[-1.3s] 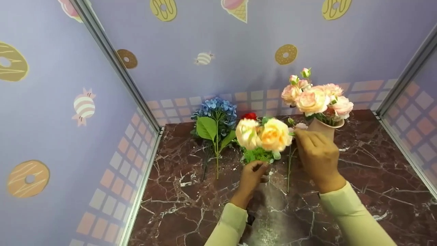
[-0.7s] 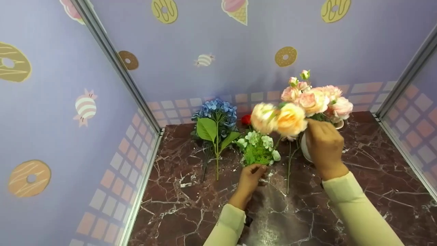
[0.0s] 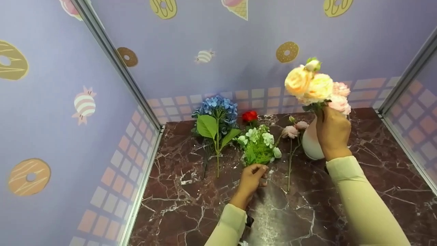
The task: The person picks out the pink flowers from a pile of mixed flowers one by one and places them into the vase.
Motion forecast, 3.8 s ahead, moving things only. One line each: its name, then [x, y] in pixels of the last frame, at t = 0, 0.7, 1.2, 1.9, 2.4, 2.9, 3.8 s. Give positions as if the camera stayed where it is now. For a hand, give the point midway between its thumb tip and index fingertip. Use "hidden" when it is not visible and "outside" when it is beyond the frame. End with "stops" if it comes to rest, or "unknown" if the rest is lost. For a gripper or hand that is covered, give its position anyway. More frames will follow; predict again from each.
peach and yellow rose stem: [310, 87] [313, 99] stops
pale pink peony stem: [292, 139] [292, 139] [292, 139] [290, 126] [281, 133] [271, 137] hidden
right hand: [318, 110] [318, 138] [310, 174] [296, 164] [278, 160] [281, 155] unknown

